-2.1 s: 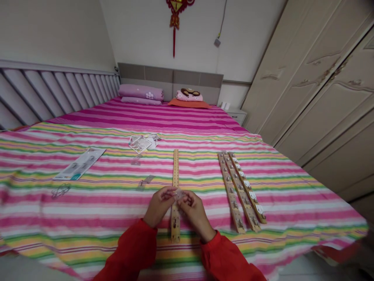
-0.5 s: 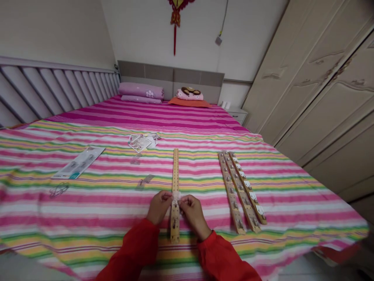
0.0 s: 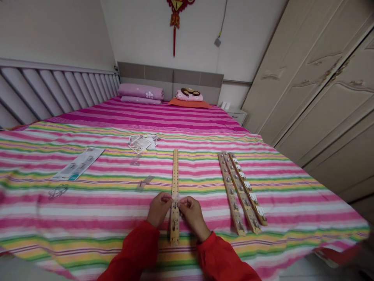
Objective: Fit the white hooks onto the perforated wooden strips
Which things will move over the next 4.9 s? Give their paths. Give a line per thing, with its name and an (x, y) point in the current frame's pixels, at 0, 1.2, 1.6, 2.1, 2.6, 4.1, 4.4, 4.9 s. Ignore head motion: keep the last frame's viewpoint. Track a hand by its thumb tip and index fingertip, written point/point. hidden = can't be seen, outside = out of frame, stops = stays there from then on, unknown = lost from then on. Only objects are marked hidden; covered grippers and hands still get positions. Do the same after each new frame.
clear adhesive hook: (147, 180) (147, 180) (147, 180) (149, 176) (151, 172) (176, 191) (175, 192) (176, 187)
left hand: (172, 199)/(171, 198) (175, 206)/(178, 198) (168, 199)/(170, 194) (150, 179)/(149, 181) (150, 171)/(150, 170) (180, 193)/(177, 194) (176, 192)/(174, 194) (176, 188)/(174, 187)
right hand: (177, 202)/(181, 204) (179, 207)/(173, 197) (179, 205)/(174, 195) (179, 206)/(177, 193) (180, 202)/(179, 193) (182, 202)/(176, 198) (182, 201)/(177, 198) (182, 191)/(182, 194)

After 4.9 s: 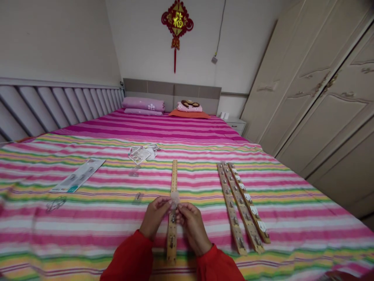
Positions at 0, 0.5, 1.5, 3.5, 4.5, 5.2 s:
clear adhesive hook: (174, 201) (173, 199) (173, 202) (177, 210) stops
clear adhesive hook: (138, 197) (138, 197) (138, 197) (140, 196) (174, 208) (177, 203)
left hand: (173, 201)/(172, 200) (175, 198)/(171, 200) (172, 200)/(171, 197) (143, 193)/(141, 196) (170, 205)/(173, 203) (176, 207)/(178, 208)
right hand: (180, 204)/(180, 208) (177, 200)/(178, 202) (177, 201)/(178, 200) (183, 204)/(180, 207) (179, 207)/(180, 206) (186, 200)/(185, 204)

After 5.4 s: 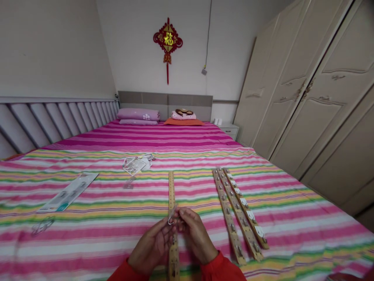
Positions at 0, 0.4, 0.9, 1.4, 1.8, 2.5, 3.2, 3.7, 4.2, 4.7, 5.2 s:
clear adhesive hook: (172, 218) (173, 213) (172, 197) (172, 202) (172, 204) (172, 203) (173, 209) stops
clear adhesive hook: (128, 186) (128, 186) (128, 186) (128, 186) (128, 186) (128, 186) (128, 186) (129, 185) (145, 193) (166, 203) (174, 201)
left hand: (169, 219)/(171, 218) (170, 216)/(174, 221) (172, 197)/(169, 198) (173, 200)/(170, 202) (172, 201)/(169, 201) (173, 204)/(174, 196) (176, 209)/(174, 197) (131, 189)/(135, 183) unknown
right hand: (180, 210)/(176, 210) (177, 210)/(176, 214) (174, 196)/(175, 197) (175, 201)/(176, 201) (174, 202)/(176, 201) (174, 204)/(170, 196) unknown

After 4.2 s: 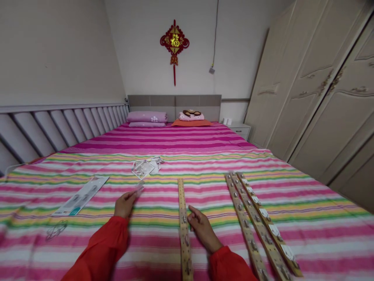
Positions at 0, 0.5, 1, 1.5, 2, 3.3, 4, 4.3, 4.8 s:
clear adhesive hook: (154, 199) (176, 212) (185, 210) (183, 198) (183, 201) stops
right hand: (187, 216)/(187, 206) (192, 211)/(190, 207) (190, 209)/(189, 210) (186, 199)/(187, 200) (186, 202)/(186, 203) (185, 204)/(181, 197) (186, 199)/(185, 192) (188, 198)/(188, 193) (189, 198)/(188, 194)

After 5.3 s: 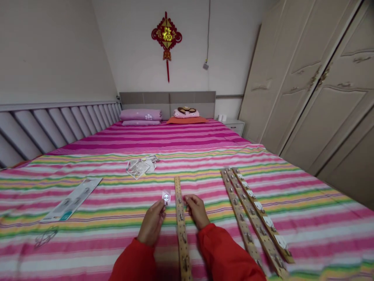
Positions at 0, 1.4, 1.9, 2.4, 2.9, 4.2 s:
clear adhesive hook: (167, 197) (178, 184) (178, 186) stops
left hand: (166, 199)/(166, 203) (177, 187)/(178, 182) (177, 188)/(178, 183) (180, 190)/(181, 183) (180, 190)/(178, 184) (174, 205)/(172, 199)
right hand: (186, 196)/(184, 199) (180, 182)/(182, 185) (181, 186)/(177, 182) (181, 187)/(176, 184) (181, 189)/(177, 186) (187, 201)/(185, 200)

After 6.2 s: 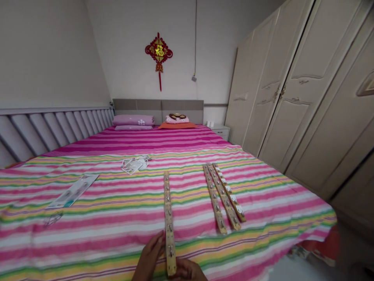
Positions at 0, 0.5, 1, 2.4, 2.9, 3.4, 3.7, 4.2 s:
perforated wooden strip: (169, 215) (171, 211) (199, 193) (200, 191) (200, 191) (200, 191) (202, 192) (185, 197)
left hand: (163, 238)/(166, 231) (172, 237)/(174, 227) (200, 211)/(199, 206) (165, 246)/(142, 208) (164, 224)/(140, 203) (174, 240)/(169, 225) (181, 235)/(182, 235) (191, 219)/(177, 207)

